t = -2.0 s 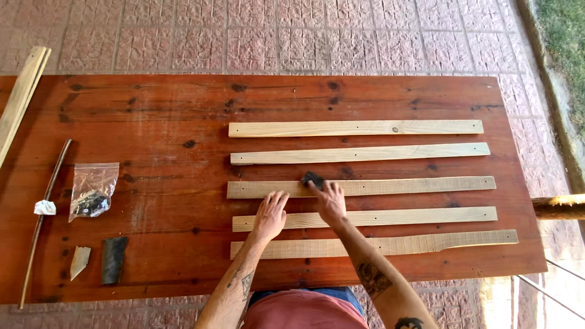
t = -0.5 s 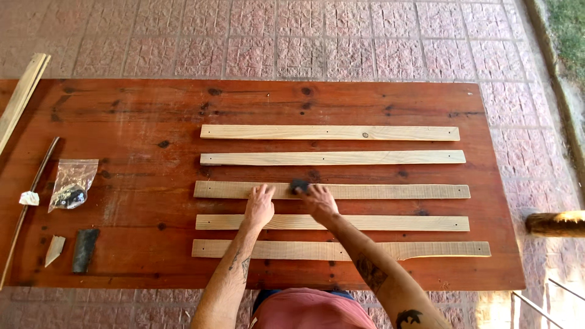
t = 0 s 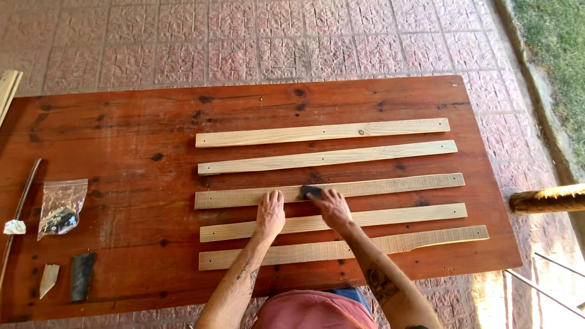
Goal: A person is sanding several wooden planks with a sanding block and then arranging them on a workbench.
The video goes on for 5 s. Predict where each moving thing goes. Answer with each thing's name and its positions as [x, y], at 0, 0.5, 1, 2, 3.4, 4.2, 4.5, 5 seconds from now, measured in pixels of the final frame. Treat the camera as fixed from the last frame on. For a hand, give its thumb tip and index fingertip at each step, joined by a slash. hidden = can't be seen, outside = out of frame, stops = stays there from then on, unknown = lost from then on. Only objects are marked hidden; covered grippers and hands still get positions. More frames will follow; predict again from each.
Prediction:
dark sanding block: [312, 192] [315, 194] [334, 188] [364, 189] [389, 185] [396, 189] [405, 182] [410, 185]
left hand: [278, 210]/[280, 195] [283, 210]/[288, 197] [306, 205]/[309, 194] [327, 204]/[332, 190] [352, 199]/[355, 186] [352, 199]/[355, 186] [353, 199]/[356, 185] [367, 201]/[373, 185]
right hand: [323, 206]/[308, 196] [326, 208]/[312, 199] [344, 205]/[331, 191] [374, 204]/[359, 193] [400, 199]/[386, 188] [407, 202]/[392, 193] [417, 197]/[403, 186] [420, 199]/[406, 189]

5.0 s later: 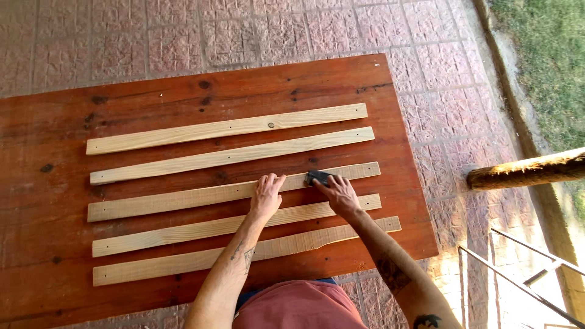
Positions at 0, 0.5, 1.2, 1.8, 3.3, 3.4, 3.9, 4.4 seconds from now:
dark sanding block: [319, 178] [330, 174] [363, 167] [375, 166] [285, 217] [262, 222] [137, 244] [90, 247]
left hand: [278, 197]/[284, 180] [281, 195]/[285, 180] [281, 194]/[285, 179] [282, 193]/[285, 179] [220, 240]/[223, 229] [198, 248]/[201, 236] [98, 261]/[91, 245] [88, 259]/[80, 234]
right hand: [329, 193]/[315, 183] [338, 189]/[324, 175] [367, 188]/[355, 170] [379, 187]/[371, 168] [298, 230]/[284, 219] [276, 235]/[262, 225] [155, 251]/[140, 249] [104, 259]/[99, 255]

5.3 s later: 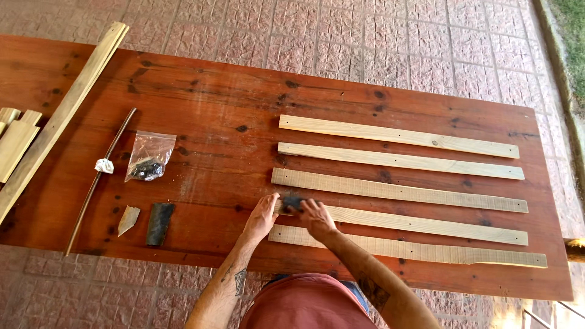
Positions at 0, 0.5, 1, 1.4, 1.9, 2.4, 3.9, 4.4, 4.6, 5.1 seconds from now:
dark sanding block: [293, 202] [301, 206] [309, 204] [308, 211] [318, 212] [330, 212] [377, 213] [377, 219] [381, 218] [395, 215]
left hand: [276, 216]/[279, 196] [276, 218]/[280, 200] [284, 219]/[286, 203] [286, 219]/[288, 204] [286, 220]/[289, 204] [307, 223]/[312, 206] [336, 225]/[341, 210] [338, 226]/[342, 211] [338, 226]/[342, 211] [363, 229]/[367, 214]
right hand: [306, 218]/[292, 211] [314, 219]/[297, 208] [321, 220]/[304, 207] [317, 226]/[303, 218] [328, 227]/[311, 215] [338, 227]/[323, 215] [385, 230]/[373, 214] [387, 235]/[371, 221] [389, 234]/[374, 222] [403, 232]/[391, 217]

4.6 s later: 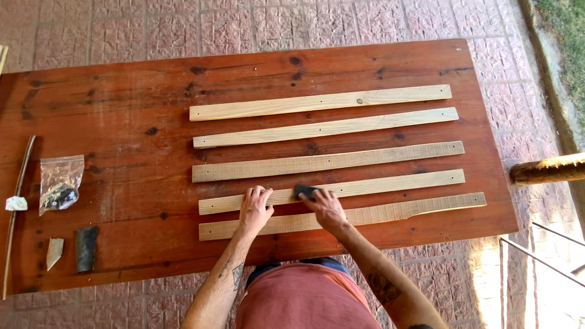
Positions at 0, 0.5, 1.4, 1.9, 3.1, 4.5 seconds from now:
dark sanding block: [306, 192] [321, 186] [336, 184] [336, 185] [366, 182] [394, 182]
left hand: [269, 208]/[270, 193] [296, 206]/[296, 189] [299, 205]/[300, 192] [299, 204]/[300, 191] [331, 204]/[330, 187] [351, 197]/[351, 185]
right hand: [317, 206]/[300, 197] [332, 200]/[318, 188] [344, 201]/[331, 187] [347, 200]/[332, 188] [377, 197]/[361, 185] [410, 196]/[391, 188]

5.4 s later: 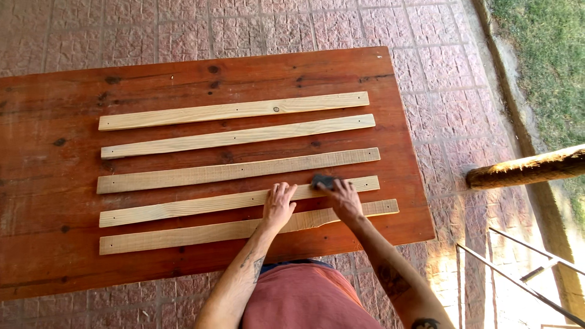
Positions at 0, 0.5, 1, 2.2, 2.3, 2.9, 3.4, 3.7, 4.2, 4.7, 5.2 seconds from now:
dark sanding block: [324, 183] [329, 189] [339, 188] [377, 177] [378, 175] [377, 183] [379, 188] [364, 188] [379, 177] [374, 184] [391, 183]
right hand: [334, 198]/[318, 187] [340, 204]/[322, 195] [351, 202]/[333, 193] [384, 192]/[368, 180] [387, 191]/[372, 178] [388, 199]/[371, 185] [390, 203]/[372, 191] [375, 202]/[357, 190] [386, 196]/[373, 178] [386, 203]/[370, 192] [398, 201]/[383, 183]

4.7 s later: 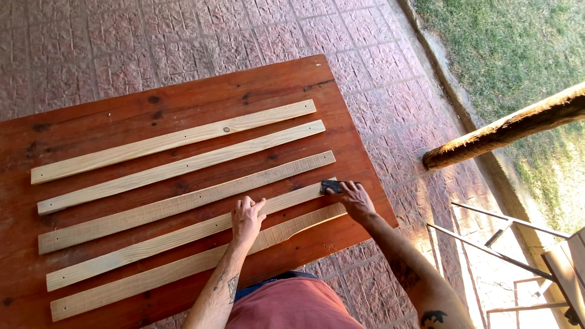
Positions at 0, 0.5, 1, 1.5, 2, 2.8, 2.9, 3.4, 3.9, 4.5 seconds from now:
dark sanding block: [333, 187] [348, 183] [276, 225] [194, 259] [81, 307] [58, 301] [57, 307] [60, 309] [66, 304] [64, 304]
left hand: [264, 218]/[263, 202] [263, 218]/[263, 202] [233, 251]/[230, 236] [139, 310]/[128, 296] outside/[40, 308] [51, 325]/[44, 306] [50, 326]/[43, 307] [54, 323]/[47, 305] stops
right hand: [347, 203]/[331, 196] [357, 199]/[341, 185] [291, 231]/[276, 228] [213, 260]/[197, 260] [102, 311]/[84, 310] [79, 313]/[52, 309] [79, 320]/[51, 316] [78, 323]/[58, 319] [88, 315]/[59, 313] [89, 312]/[59, 313]

